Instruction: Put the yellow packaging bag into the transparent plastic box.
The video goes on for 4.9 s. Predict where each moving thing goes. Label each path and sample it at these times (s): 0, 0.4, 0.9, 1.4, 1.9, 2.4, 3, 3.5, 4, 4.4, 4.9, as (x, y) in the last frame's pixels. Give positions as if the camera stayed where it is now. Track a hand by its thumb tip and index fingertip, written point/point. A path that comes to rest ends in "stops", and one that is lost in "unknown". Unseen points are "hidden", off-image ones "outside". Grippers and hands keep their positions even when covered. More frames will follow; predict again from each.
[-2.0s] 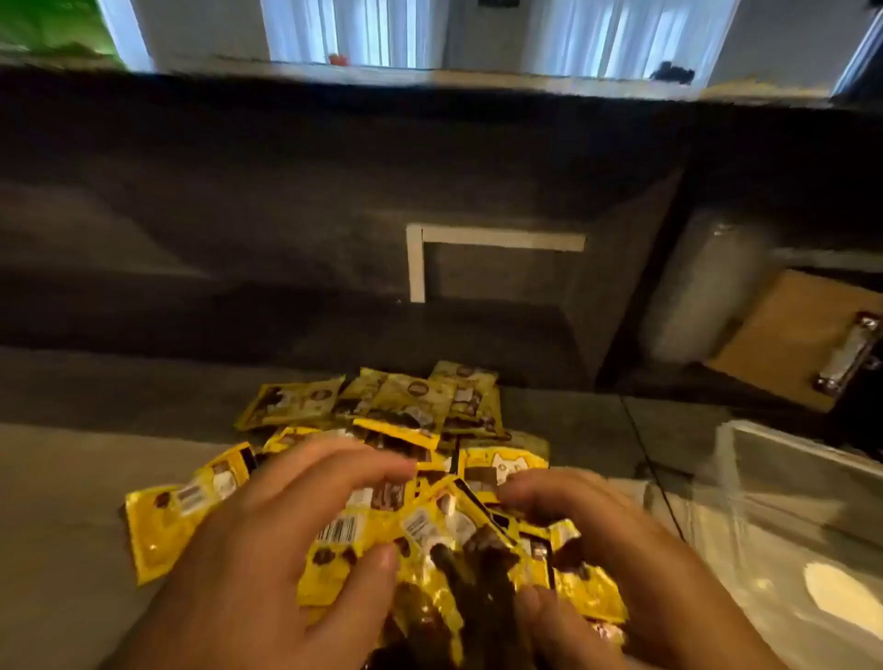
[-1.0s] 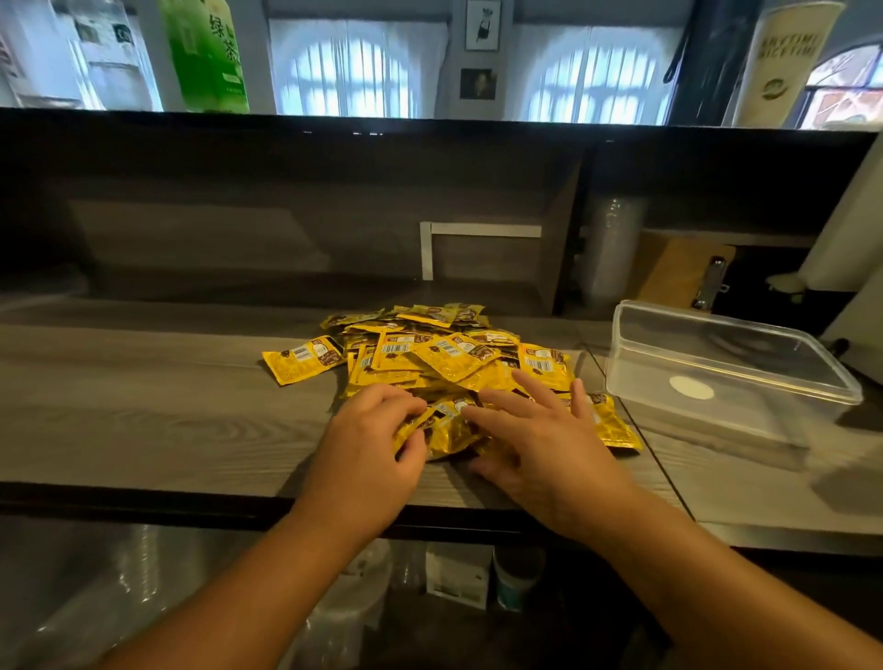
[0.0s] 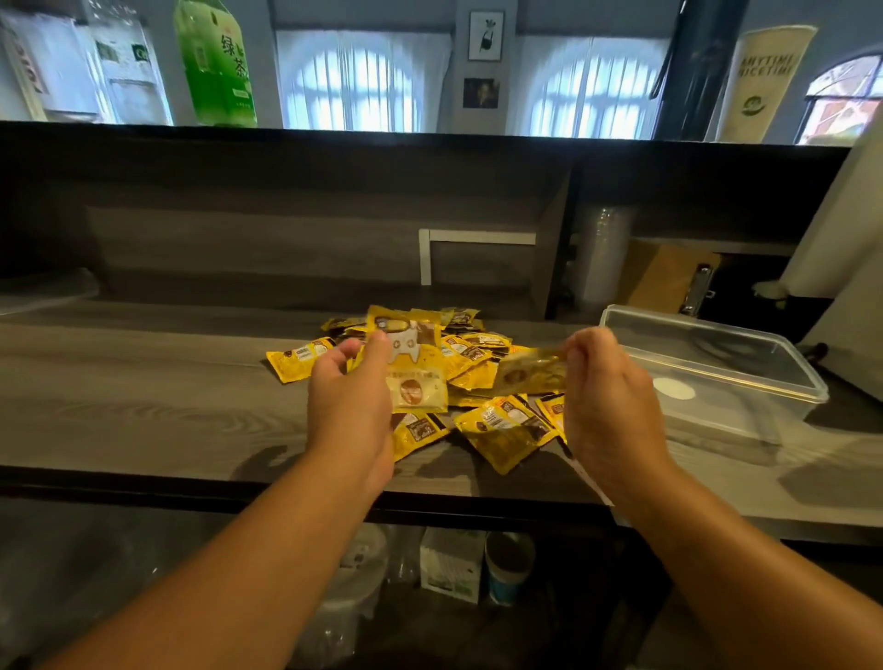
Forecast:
yellow snack packet: (407, 362) (516, 391) (649, 379) (690, 305) (665, 330) (634, 340) (614, 350) (618, 343) (623, 334) stops
yellow snack packet: (530, 372) (605, 368) (694, 341) (776, 323) (777, 305) (699, 328) (662, 347) (664, 344) stops
yellow snack packet: hidden hidden hidden hidden (510, 446) (510, 446) (510, 446) (510, 446) (518, 442) (521, 474) (461, 399)
left hand: (376, 332)/(368, 332) (497, 337)/(467, 328) (688, 371)/(692, 325) (712, 292)/(713, 275) (690, 306)/(678, 295) (633, 323)/(648, 312) (643, 330)/(645, 301) (586, 332)/(592, 312) (559, 454)/(534, 413) (544, 507)/(548, 416) (458, 416)/(451, 367)
right hand: (572, 348)/(561, 355) (644, 327)/(628, 324) (705, 318)/(718, 297) (785, 287)/(807, 305) (778, 269)/(772, 261) (707, 313)/(710, 303) (671, 327)/(682, 303) (603, 347)/(590, 321) (579, 466)/(565, 422) (560, 471)/(581, 459) (592, 437)/(584, 429)

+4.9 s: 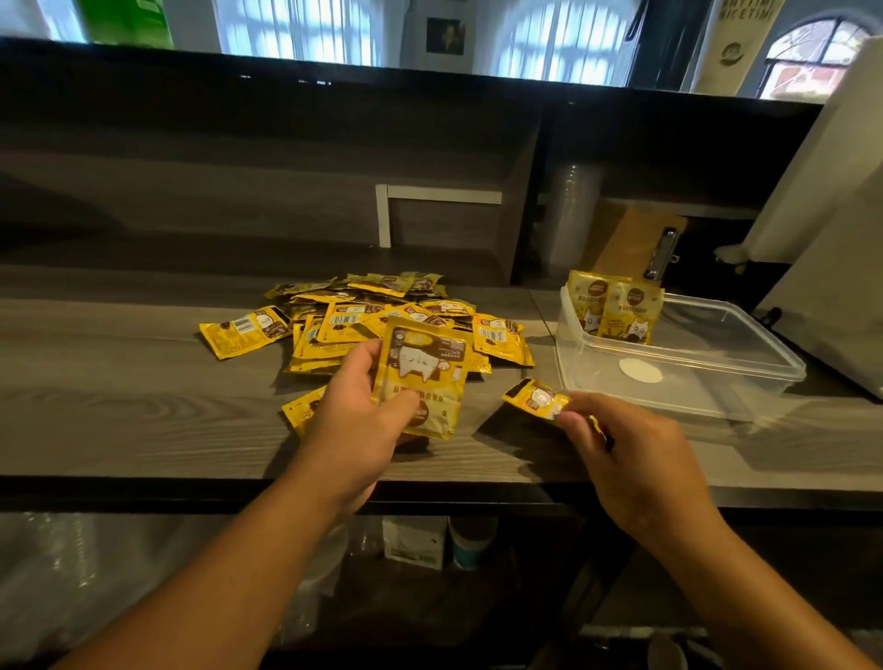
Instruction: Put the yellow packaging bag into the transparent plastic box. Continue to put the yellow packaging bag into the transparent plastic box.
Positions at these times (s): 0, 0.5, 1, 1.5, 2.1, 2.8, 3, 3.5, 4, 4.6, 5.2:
yellow snack packet: (421, 377) (435, 387) (581, 343) (664, 295) (638, 323) (640, 336) (639, 335) (648, 320) stops
yellow snack packet: (545, 403) (593, 394) (646, 360) (757, 290) (750, 297) (691, 322) stops
yellow snack packet: (306, 410) (306, 410) (306, 410) hidden hidden hidden hidden hidden (359, 407) (336, 428) (309, 362)
yellow snack packet: hidden hidden hidden hidden hidden hidden hidden hidden hidden (405, 330) (449, 324)
left hand: (417, 396)/(410, 343) (440, 395)/(452, 368) (637, 378)/(613, 312) (684, 308)/(671, 231) (667, 297)/(685, 283) (664, 334)/(675, 291) (663, 327)/(675, 288) (588, 282)/(587, 236) (377, 422)/(363, 368) (340, 403)/(336, 398) (275, 354)/(277, 349)
right hand: (560, 417)/(551, 406) (635, 372)/(623, 378) (710, 317)/(672, 338) (774, 305)/(827, 263) (759, 293)/(769, 263) (689, 328)/(677, 279) (679, 329)/(669, 287) (611, 284)/(603, 238) (394, 396)/(379, 361) (405, 392)/(387, 335) (470, 339)/(459, 320)

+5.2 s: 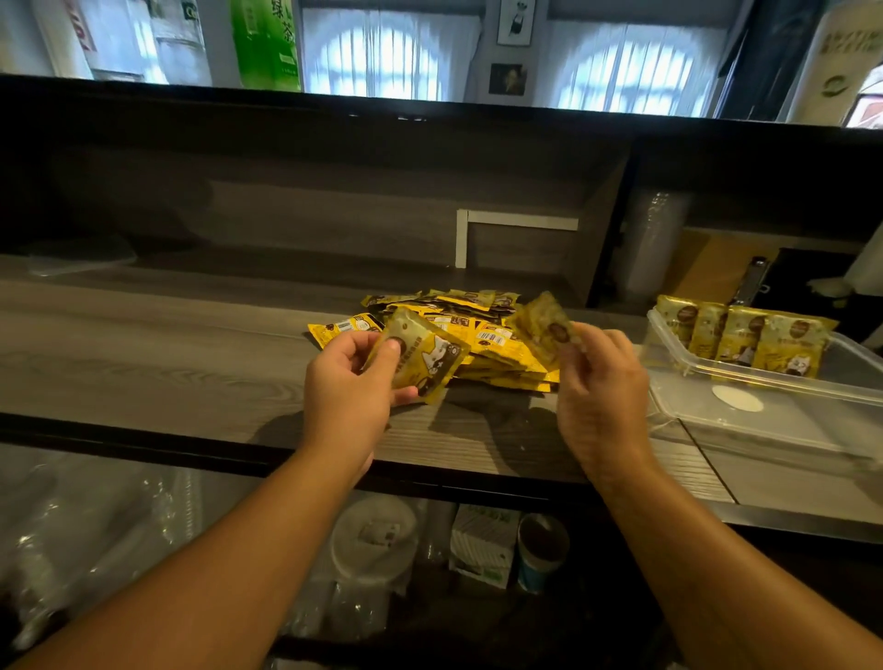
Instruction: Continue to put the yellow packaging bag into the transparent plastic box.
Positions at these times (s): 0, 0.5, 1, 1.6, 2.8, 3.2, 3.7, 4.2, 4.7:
yellow snack packet: (419, 354) (500, 314) (732, 281) (690, 336) hidden hidden hidden hidden hidden
yellow snack packet: (546, 329) (627, 303) outside (771, 341) (731, 342) stops
yellow snack packet: hidden hidden hidden hidden hidden (449, 331) (455, 341) (458, 318) (484, 290)
yellow snack packet: hidden hidden hidden hidden hidden (503, 340) (538, 311) (554, 314) (593, 284)
left hand: (390, 344)/(391, 340) (477, 301)/(476, 284) (731, 256)/(729, 251) (699, 313)/(714, 284) (527, 320)/(523, 299) (451, 372)/(452, 333) (452, 361)/(454, 350) (439, 320)/(443, 320) (452, 263)/(463, 265)
right hand: (567, 344)/(555, 326) (663, 311)/(654, 298) outside (776, 324)/(776, 317) (555, 312)/(548, 292) (499, 369)/(482, 336) (557, 311)/(551, 302) (586, 307)/(575, 302) (609, 281)/(606, 274)

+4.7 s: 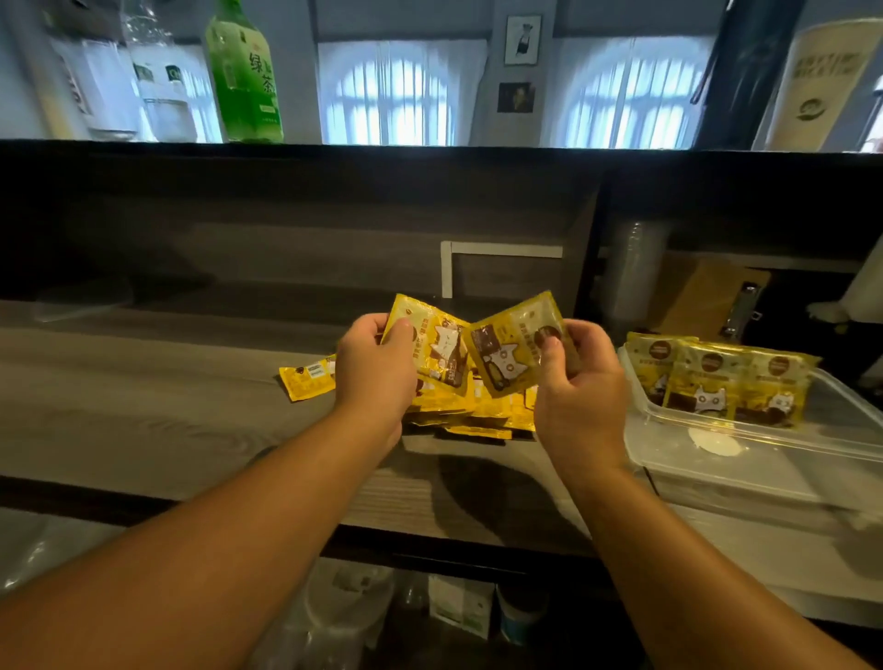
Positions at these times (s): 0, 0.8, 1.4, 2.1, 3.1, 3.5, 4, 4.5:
yellow snack packet: (429, 343) (756, 357) (732, 388) (718, 397) (706, 381) stops
yellow snack packet: (520, 344) outside (802, 383) (771, 390) (757, 386) stops
yellow snack packet: hidden hidden hidden hidden hidden (400, 400) (393, 391) (364, 352)
yellow snack packet: hidden hidden hidden hidden hidden (434, 399) (465, 357) (487, 355)
left hand: (397, 315)/(409, 316) (764, 348)/(766, 322) (749, 385)/(758, 339) (747, 407)/(745, 338) (425, 391)/(416, 354) (421, 415)/(424, 384) (397, 405)/(413, 362) (342, 343)/(355, 323)
right hand: (552, 333)/(549, 325) outside (816, 354)/(799, 347) (759, 401)/(756, 349) (447, 389)/(435, 345) (436, 419)/(426, 389) (497, 344)/(485, 351) (522, 342)/(509, 344)

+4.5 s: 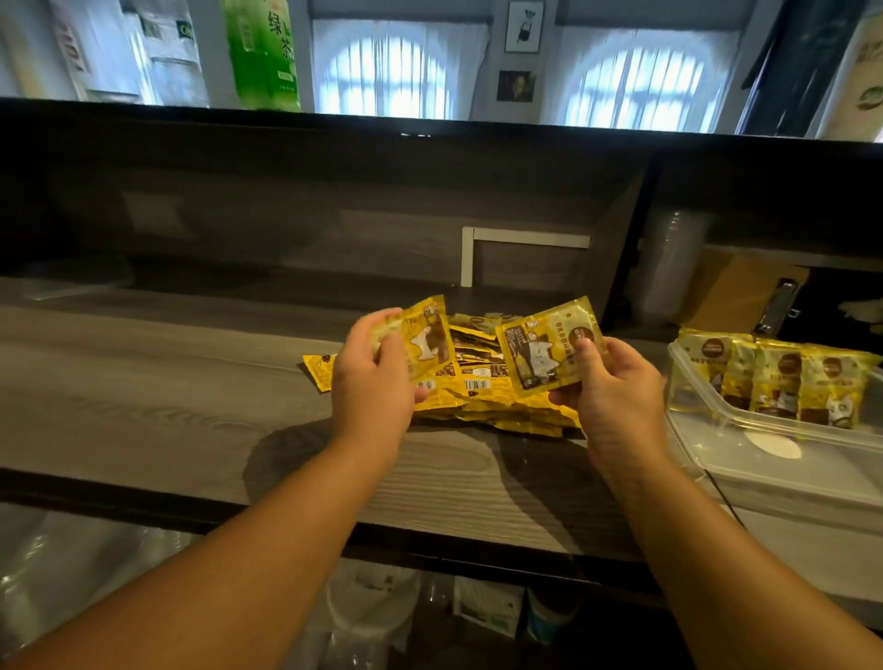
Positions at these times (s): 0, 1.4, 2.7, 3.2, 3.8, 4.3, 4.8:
yellow snack packet: (418, 340) (753, 382) (764, 391) (764, 391) (764, 391) (764, 391) hidden
yellow snack packet: (550, 347) outside hidden (833, 390) (833, 390) (833, 390) hidden
yellow snack packet: hidden hidden hidden (446, 382) (393, 360) (397, 367) (563, 338)
yellow snack packet: hidden hidden hidden hidden (468, 410) (545, 356) (794, 305)
left hand: (389, 330)/(403, 308) (743, 359)/(760, 332) (643, 353)/(654, 314) (491, 419)/(489, 378) (366, 343)/(375, 341) (387, 363)/(375, 350) (540, 339)/(545, 311)
right hand: (584, 333)/(570, 336) outside (735, 348)/(729, 316) (520, 380)/(505, 350) (462, 435)/(461, 374) (548, 345)/(541, 325) (792, 296)/(837, 241)

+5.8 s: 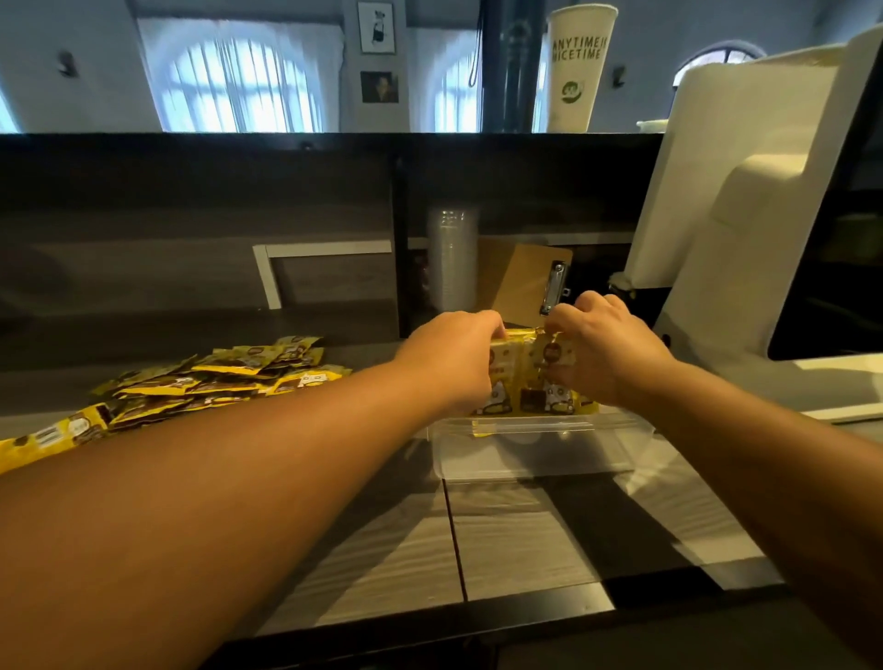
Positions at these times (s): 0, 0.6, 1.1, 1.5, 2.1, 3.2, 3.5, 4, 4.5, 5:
yellow snack packet: (494, 377) (489, 380) (454, 390) (424, 393) (424, 393) (424, 393) (424, 393) (424, 393) hidden hidden
yellow snack packet: (552, 376) (541, 375) (507, 387) (514, 390) (514, 390) (514, 390) hidden hidden hidden hidden
yellow snack packet: hidden hidden hidden hidden (176, 453) (184, 436) (266, 335) (440, 333) (486, 380) (475, 400)
yellow snack packet: hidden hidden hidden hidden (220, 440) (230, 359) (409, 323) (540, 378) (544, 392) (535, 395)
left hand: (490, 378)/(505, 333) (492, 411)/(501, 321) (447, 413)/(461, 335) (400, 350)/(389, 272) (174, 466)/(193, 421) (169, 448)/(201, 408) (239, 336)/(259, 318) (415, 329)/(441, 308) (473, 382)/(490, 350) (485, 400)/(499, 322)
right hand: (541, 369)/(542, 316) (536, 385)/(532, 321) (496, 413)/(504, 332) (424, 373)/(433, 294) (202, 442)/(217, 428) (246, 350)/(239, 302) (422, 317)/(409, 285) (535, 353)/(517, 341) (533, 385)/(507, 330) (517, 410)/(507, 327)

